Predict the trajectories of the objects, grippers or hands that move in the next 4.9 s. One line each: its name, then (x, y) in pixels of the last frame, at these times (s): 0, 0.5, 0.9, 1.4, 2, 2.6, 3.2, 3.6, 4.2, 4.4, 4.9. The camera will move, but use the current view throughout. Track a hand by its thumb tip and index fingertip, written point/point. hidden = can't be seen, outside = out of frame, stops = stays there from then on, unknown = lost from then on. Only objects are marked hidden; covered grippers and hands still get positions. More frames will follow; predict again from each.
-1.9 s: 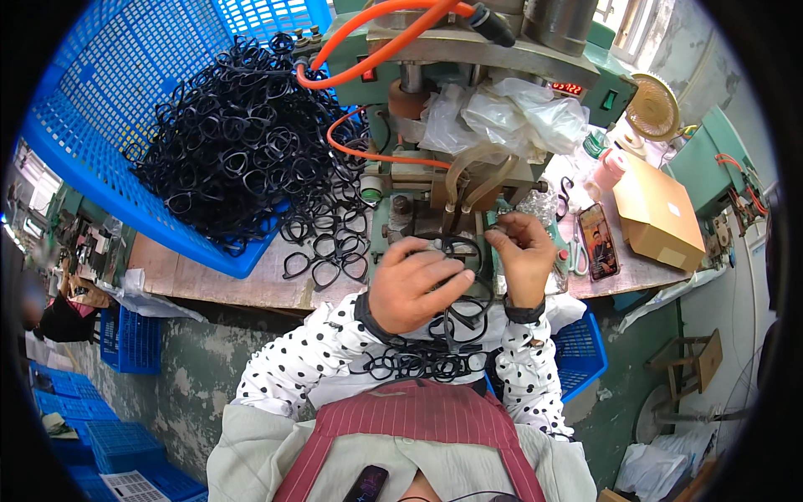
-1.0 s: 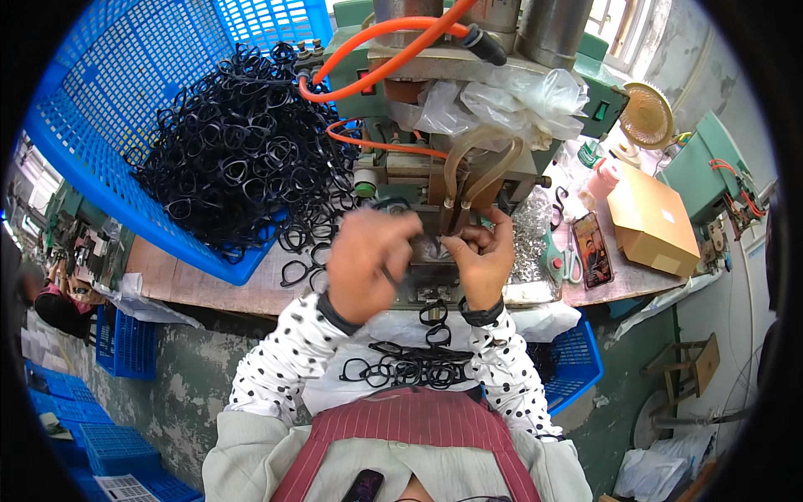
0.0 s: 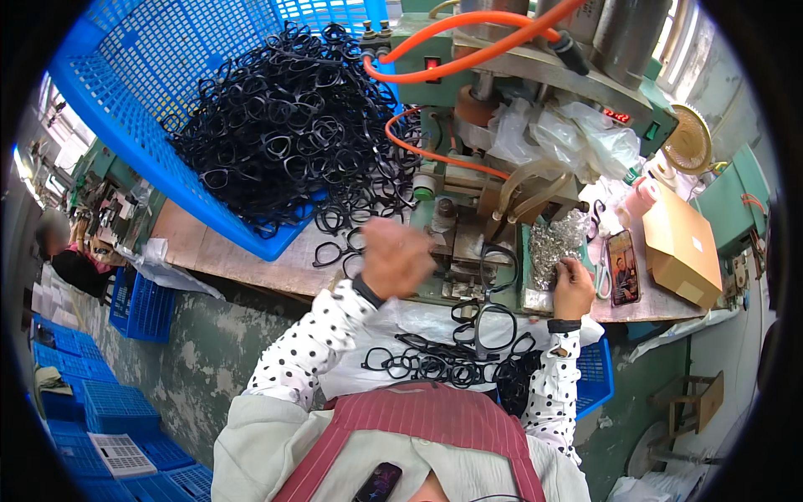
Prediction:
black eyeglass frame: (497, 299) (497, 299) (497, 299) (482, 357) hidden hidden hidden hidden hidden hidden hidden
black eyeglass frame: hidden hidden (446, 261) (468, 312) (494, 301) (496, 301) (496, 301) (500, 311) hidden hidden hidden
black eyeglass frame: hidden hidden hidden hidden hidden hidden (377, 226) (481, 284) (496, 301) stops
left hand: (427, 256)/(428, 244) (345, 203)/(338, 197) (457, 275)/(470, 271) (487, 344)/(503, 321) (486, 311)/(515, 304) (389, 275)/(392, 266) (381, 223)/(378, 214) (494, 307)/(517, 283) (486, 317)/(518, 307) (486, 313)/(518, 306) (436, 270)/(443, 245)
right hand: (561, 264)/(565, 264) (581, 268)/(579, 256) (530, 248)/(531, 238) (491, 237)/(520, 219) (548, 268)/(556, 261) (571, 256)/(572, 254) (549, 249)/(550, 238) (501, 253)/(521, 231) (538, 234)/(558, 216) (566, 263)/(576, 254) (566, 262)/(569, 260)

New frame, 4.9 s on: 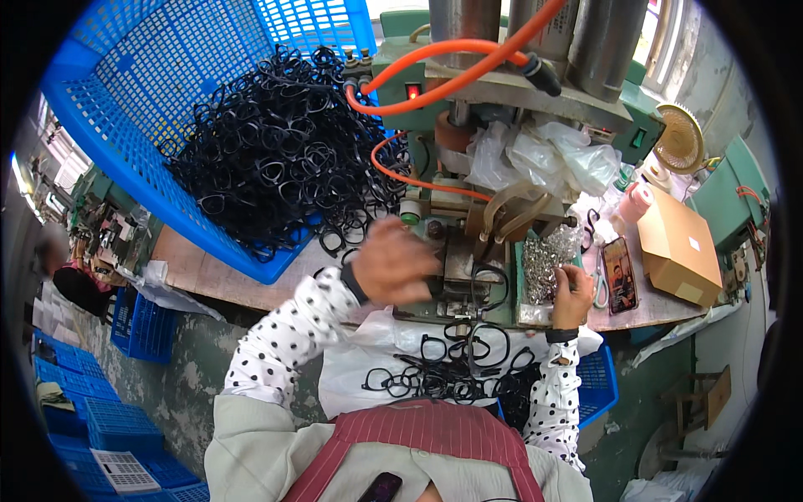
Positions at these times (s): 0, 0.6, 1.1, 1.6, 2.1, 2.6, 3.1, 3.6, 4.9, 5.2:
black eyeglass frame: (489, 316) (489, 316) (489, 316) (481, 371) hidden hidden hidden hidden hidden hidden
black eyeglass frame: hidden (364, 222) (428, 270) (467, 326) (409, 202) (487, 315) (493, 311) (493, 311) hidden hidden
black eyeglass frame: hidden hidden hidden hidden hidden hidden hidden (329, 204) (483, 316) (484, 313)
left hand: (427, 290)/(432, 265) (363, 219)/(366, 209) (450, 299)/(459, 279) (482, 353)/(503, 341) (413, 216)/(423, 200) (479, 326)/(507, 313) (476, 338)/(496, 317) (335, 220)/(336, 214) (479, 337)/(501, 318) (483, 331)/(503, 312)
right hand: (558, 271)/(562, 269) (559, 270)/(562, 265) (521, 269)/(522, 256) (477, 258)/(506, 230) (479, 255)/(509, 225) (562, 268)/(572, 261) (560, 268)/(561, 266) (564, 270)/(568, 262) (514, 248)/(534, 229) (542, 278)/(551, 268)

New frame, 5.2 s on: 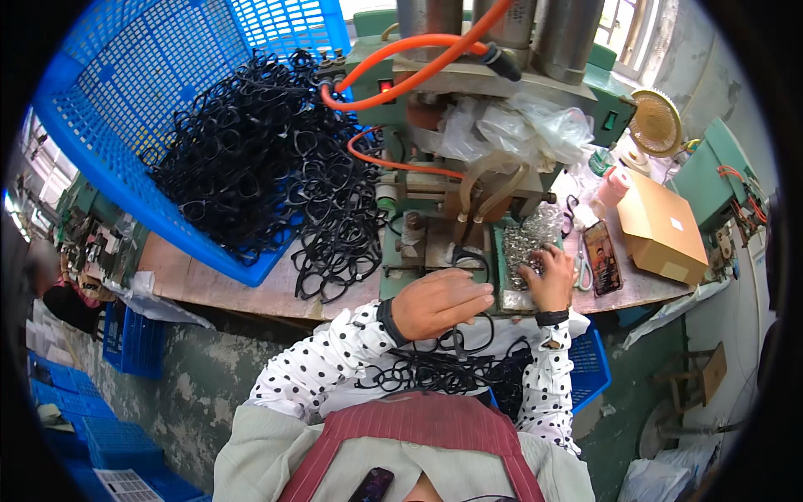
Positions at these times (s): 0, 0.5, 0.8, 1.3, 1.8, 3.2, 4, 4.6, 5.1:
black eyeglass frame: (472, 302) (475, 304) (475, 304) (475, 304) (474, 330) hidden hidden hidden hidden
black eyeglass frame: hidden hidden hidden (369, 250) (448, 300) (474, 302) (483, 312) hidden hidden
black eyeglass frame: hidden hidden hidden hidden hidden (346, 255) (458, 290) (395, 223) (390, 193)
left hand: (471, 319)/(489, 299) (408, 271)/(416, 264) (343, 227)/(353, 223) (374, 246)/(376, 234) (467, 324)/(490, 308) (346, 248)/(349, 238) (472, 310)/(491, 287) (394, 226)/(397, 200) (391, 205)/(393, 193)
right hand: (528, 268)/(536, 257) (545, 257)/(546, 255) (545, 256)/(547, 253) (512, 254)/(514, 242) (468, 249)/(491, 224) (543, 256)/(546, 253) (523, 254)/(524, 246) (472, 252)/(481, 244) (462, 245)/(490, 225)

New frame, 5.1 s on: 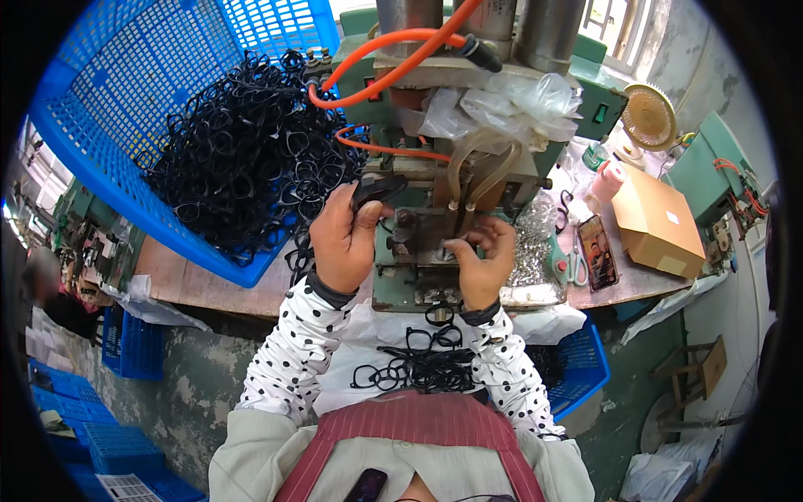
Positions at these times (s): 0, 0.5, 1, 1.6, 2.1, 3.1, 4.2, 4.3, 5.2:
black eyeglass frame: (378, 191) (377, 189) (380, 200) (377, 191) (462, 296) (464, 299) hidden hidden hidden
black eyeglass frame: hidden hidden hidden hidden hidden (345, 222) (385, 220) (383, 214) (382, 189)
left hand: (375, 201)/(377, 189) (375, 201)/(374, 187) (385, 208)/(386, 190) (378, 204)/(381, 189) (451, 307)/(482, 294) (345, 219)/(347, 201) (380, 231)/(382, 215) (380, 222)/(381, 207) (378, 200)/(383, 189)
right hand: (450, 240)/(478, 219) (446, 241)/(476, 216) (454, 235)/(481, 217) (446, 237)/(476, 214) (538, 238)/(547, 230) (537, 251)/(540, 246) (464, 247)/(469, 231) (463, 245)/(468, 230) (536, 250)/(536, 244)

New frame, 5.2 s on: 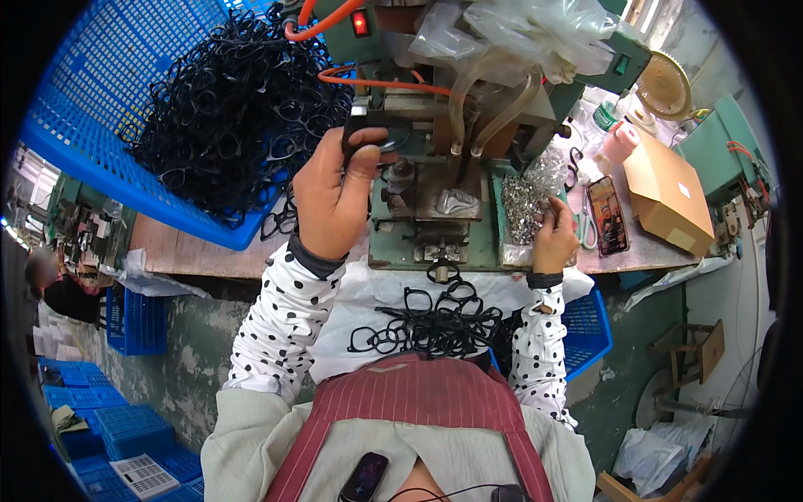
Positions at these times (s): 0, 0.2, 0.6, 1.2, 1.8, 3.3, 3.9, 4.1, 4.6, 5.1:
black eyeglass frame: (375, 133) (378, 133) (375, 168) (373, 130) (401, 300) (499, 226) (452, 267) (474, 260) stops
left hand: (371, 146)/(376, 133) (373, 146)/(378, 133) (370, 173)/(373, 156) (368, 145)/(373, 134) (390, 295)/(398, 277) (486, 222)/(501, 201) (472, 320)/(489, 266) (484, 301)/(501, 257) (486, 289)/(497, 254) (384, 230)/(394, 210)
right hand: (546, 209)/(546, 202) (526, 198)/(527, 193) (472, 199)/(487, 191) (449, 194)/(482, 169) (440, 267)/(430, 255) (563, 242)/(563, 237) (545, 211)/(547, 210) stops

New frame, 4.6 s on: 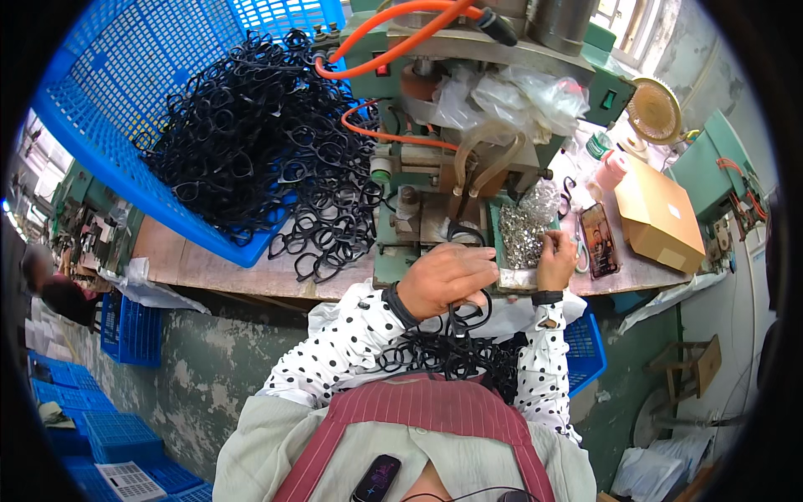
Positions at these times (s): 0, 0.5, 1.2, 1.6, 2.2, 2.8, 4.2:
black eyeglass frame: hidden hidden (356, 221) (425, 248) (470, 278) (471, 279) (474, 294)
left hand: (485, 308)/(495, 276) (391, 253)/(401, 235) (357, 209)/(350, 207) (440, 276)/(448, 259) (466, 296)/(485, 277) (457, 294)/(461, 271) (470, 295)/(482, 274)
right hand: (544, 236)/(548, 235) (544, 241)/(544, 236) (491, 228)/(493, 216) (470, 232)/(494, 208) (526, 222)/(542, 204) (527, 242)/(533, 235) (491, 231)/(497, 222)

